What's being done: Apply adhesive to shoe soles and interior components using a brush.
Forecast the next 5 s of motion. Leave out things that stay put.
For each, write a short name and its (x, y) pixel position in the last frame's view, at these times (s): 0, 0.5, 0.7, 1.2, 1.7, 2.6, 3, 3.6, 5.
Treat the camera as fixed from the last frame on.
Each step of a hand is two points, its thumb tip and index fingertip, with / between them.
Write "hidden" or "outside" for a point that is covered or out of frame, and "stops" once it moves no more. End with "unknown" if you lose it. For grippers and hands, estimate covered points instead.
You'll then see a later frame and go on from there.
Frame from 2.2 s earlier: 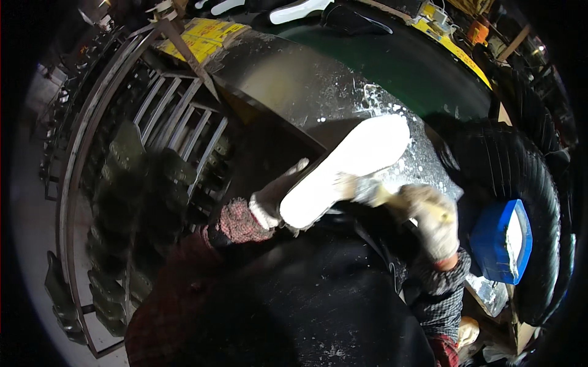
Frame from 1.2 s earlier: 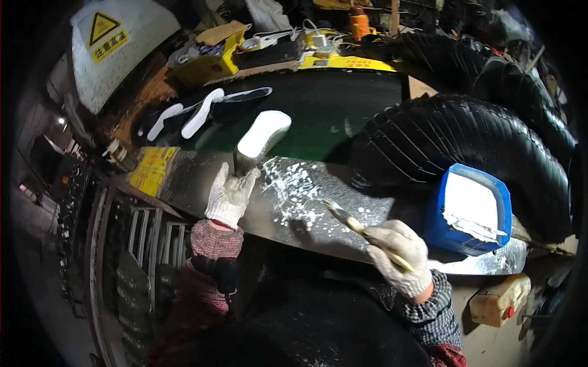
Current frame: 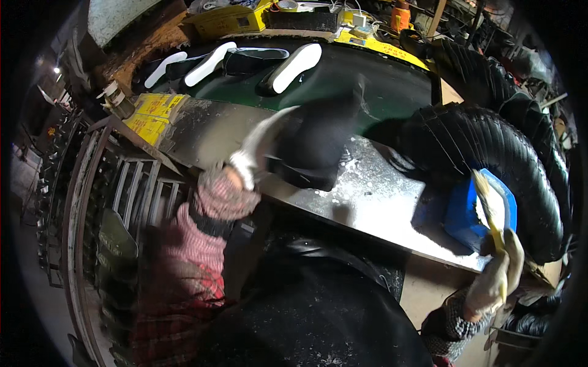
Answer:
wooden-handled glue brush: (492, 220) (382, 156) (411, 132) (345, 229) (421, 177) (407, 189) (328, 206) (352, 229) (345, 201)
black shoe upper: (312, 138) (284, 157) (305, 161) (329, 142) (303, 151) (273, 64) stops
green shoe last with white insole: (84, 361) (84, 361) (84, 361) (84, 361) (84, 361) (84, 361) (84, 361) (64, 317) (277, 208)
left hand: (296, 134)/(303, 119) (282, 181)/(284, 166) (291, 179)/(290, 176) (306, 149)/(309, 125) (288, 170)/(289, 140) (323, 101)/(324, 98) (49, 284)/(43, 283) unknown
right hand: (503, 246)/(504, 231) (395, 161)/(392, 154) (415, 143)/(411, 138) (372, 232)/(366, 223) (433, 194)/(430, 186) (421, 202)/(423, 193) (353, 210)/(345, 200) (372, 226)/(371, 221) (378, 193)/(370, 196)

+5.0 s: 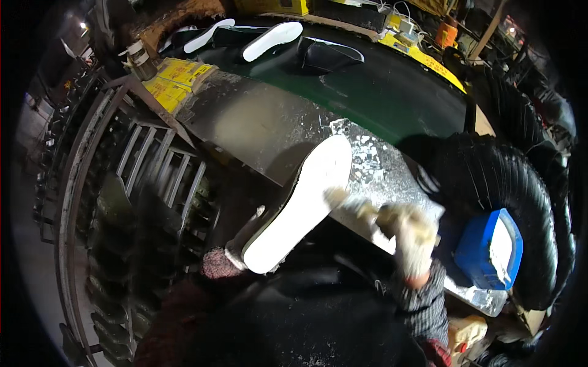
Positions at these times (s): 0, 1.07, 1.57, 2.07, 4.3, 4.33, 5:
wooden-handled glue brush: (367, 210) (368, 168) (419, 199) (504, 260) (468, 197) (470, 193) (429, 220)
green shoe last with white insole: (296, 204) (311, 169) (343, 74) (293, 45) stops
black shoe upper: hidden hidden hidden (452, 169) (367, 145) (366, 146) (336, 58)
left hand: (263, 205)/(291, 217) (274, 168)/(302, 178) (345, 102)/(341, 104) (438, 117)/(424, 132) (341, 162)/(348, 144) (343, 162)/(350, 144) (352, 98)/(360, 101)
right hand: (402, 210)/(393, 210) (379, 188)/(377, 174) (422, 229)/(429, 212) (500, 285)/(509, 273) (478, 211)/(475, 203) (475, 212)/(472, 204) (447, 228)/(442, 221)

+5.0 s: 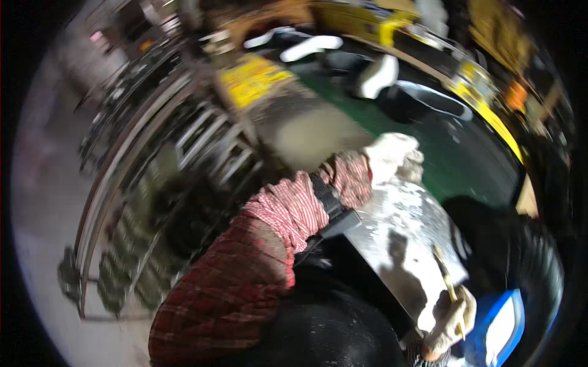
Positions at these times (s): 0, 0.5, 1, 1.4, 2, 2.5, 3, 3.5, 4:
wooden-handled glue brush: (448, 284) (453, 273) (458, 258) (463, 291) (528, 335) (504, 355) (419, 204) (365, 249) (399, 244)
green shoe last with white insole: (70, 286) (70, 271) (70, 261) (96, 172) (342, 166) (337, 229) (337, 230) (344, 230) (338, 226)
green shoe last with white insole: (68, 266) (68, 266) (75, 242) (117, 140) (153, 90) stops
left hand: (414, 143)/(421, 149) (37, 265)/(35, 272) (66, 259)/(67, 254) (92, 159)/(99, 153) (310, 245)/(327, 264) (288, 223)/(314, 248) (303, 217)/(326, 237) (312, 214)/(335, 227) (334, 195)/(365, 206)
right hand: (460, 298)/(459, 290) (458, 243)/(457, 234) (475, 279)/(474, 268) (481, 313)/(471, 304) unknown

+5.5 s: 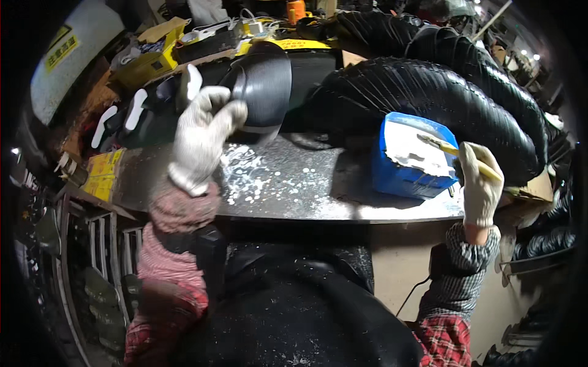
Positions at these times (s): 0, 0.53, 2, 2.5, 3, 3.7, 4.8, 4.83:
wooden-handled glue brush: (448, 149) (436, 172) (305, 160) (292, 170) (286, 159) (254, 173) (389, 162) (345, 164)
green shoe last with white insole: (48, 229) (48, 229) (48, 229) (48, 229) (48, 229) (48, 229) (221, 219) (219, 218)
black shoe upper: (260, 94) (251, 164) (225, 159) (211, 138) (193, 102) stops
left hand: (240, 112)/(236, 96) (226, 152)/(232, 134) (207, 159)/(217, 151) (205, 181)/(199, 179) (88, 187)/(88, 179) (45, 225)/(35, 238) (189, 236)/(220, 237) (188, 235)/(219, 236)
right hand: (465, 148)/(462, 149) (463, 186)/(460, 175) (320, 159)/(318, 159) (312, 166)/(308, 163) (301, 162)/(304, 154) (266, 163)/(269, 162) (424, 161)/(419, 153) (379, 168)/(376, 158)

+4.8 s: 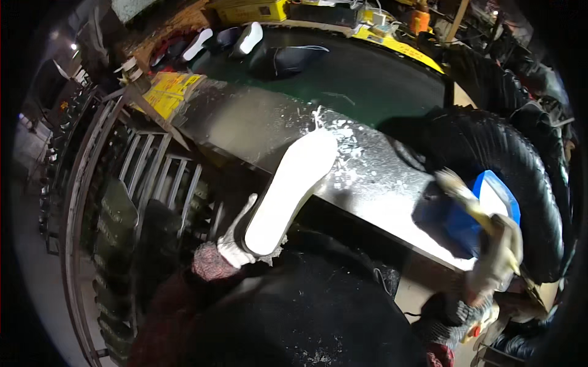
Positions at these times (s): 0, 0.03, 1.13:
wooden-handled glue brush: (473, 209) (444, 195) (306, 212)
green shoe last with white insole: (290, 191) (289, 190) (297, 167)
left hand: (250, 196)/(284, 210) (249, 194)/(284, 208) (261, 172)/(290, 177)
right hand: (501, 222)/(498, 213) (471, 213)/(470, 202) (339, 206)/(337, 201)

